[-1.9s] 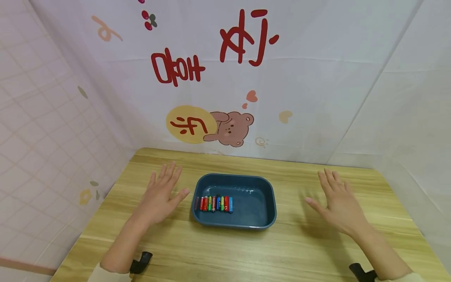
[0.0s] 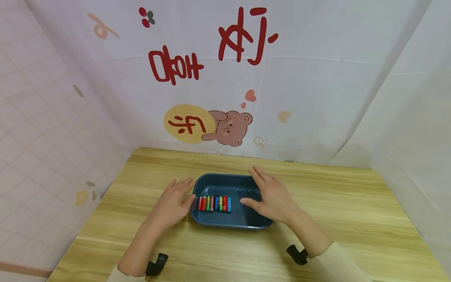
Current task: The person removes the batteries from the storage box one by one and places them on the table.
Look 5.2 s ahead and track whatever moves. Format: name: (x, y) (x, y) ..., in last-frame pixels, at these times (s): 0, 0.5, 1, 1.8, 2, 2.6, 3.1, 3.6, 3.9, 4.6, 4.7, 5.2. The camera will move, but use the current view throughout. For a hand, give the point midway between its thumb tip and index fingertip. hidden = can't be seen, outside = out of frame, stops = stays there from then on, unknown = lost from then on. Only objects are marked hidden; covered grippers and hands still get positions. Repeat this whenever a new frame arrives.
light blue battery: (229, 204) (229, 204) (229, 204) (229, 204) (229, 204) (229, 204) (229, 204) (230, 205) (231, 204) (231, 204) (232, 203) (237, 199)
left hand: (195, 190) (195, 194) (196, 197) (196, 200) (195, 201) (194, 202) stops
right hand: (246, 186) (236, 192) (230, 196) (228, 206) (228, 208) (229, 209) (228, 208) (229, 209) (229, 209) (230, 208) (231, 208) (236, 202)

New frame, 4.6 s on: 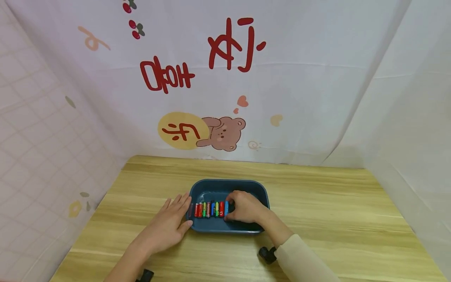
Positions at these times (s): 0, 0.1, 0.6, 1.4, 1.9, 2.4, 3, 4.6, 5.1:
light blue battery: (226, 209) (227, 208) (232, 204) (252, 196) (272, 194) (286, 199) (299, 203) (295, 217) (295, 217)
right hand: (226, 213) (226, 212) (231, 207) (252, 201) (272, 199) (287, 203) (300, 207) (296, 220) (295, 219)

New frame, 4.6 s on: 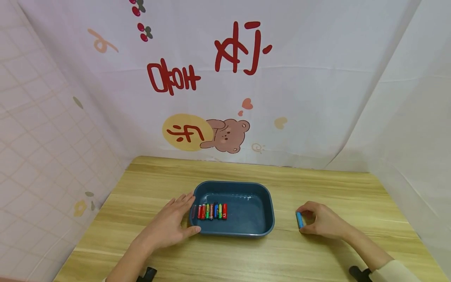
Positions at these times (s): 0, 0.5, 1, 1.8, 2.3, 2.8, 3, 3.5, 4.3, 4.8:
right hand: (300, 223) (299, 222) (304, 219) (299, 209) (282, 203) (264, 205) (257, 206) (242, 205) (225, 211) (222, 214)

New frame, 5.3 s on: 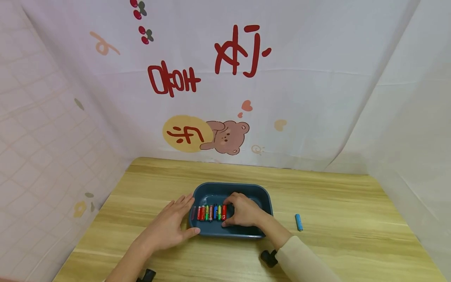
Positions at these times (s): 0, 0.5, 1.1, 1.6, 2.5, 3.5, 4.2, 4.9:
red battery: (224, 213) (224, 213) (226, 214) (229, 209) (249, 200) (274, 203) (297, 208) (309, 220)
right hand: (223, 217) (223, 218) (224, 219) (228, 214) (247, 205) (272, 207) (296, 213) (308, 223)

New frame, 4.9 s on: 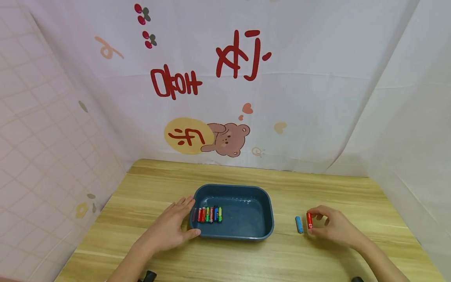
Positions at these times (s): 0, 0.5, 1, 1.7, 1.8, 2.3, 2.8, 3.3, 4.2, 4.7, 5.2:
right hand: (308, 224) (307, 227) (304, 228) (303, 228) (302, 228) (302, 227) (306, 223) (303, 217) (286, 210) (267, 210) (248, 210)

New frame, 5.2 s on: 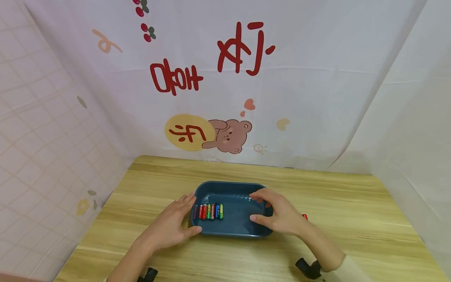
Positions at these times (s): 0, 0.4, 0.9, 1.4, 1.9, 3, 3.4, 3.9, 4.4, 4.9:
yellow and green battery: (221, 211) (221, 211) (221, 211) (221, 211) (221, 211) (223, 212) (225, 211) (232, 211) (242, 209) (257, 206)
right hand: (250, 209) (239, 208) (228, 207) (221, 209) (220, 213) (221, 216) (224, 214) (230, 214) (240, 212) (255, 209)

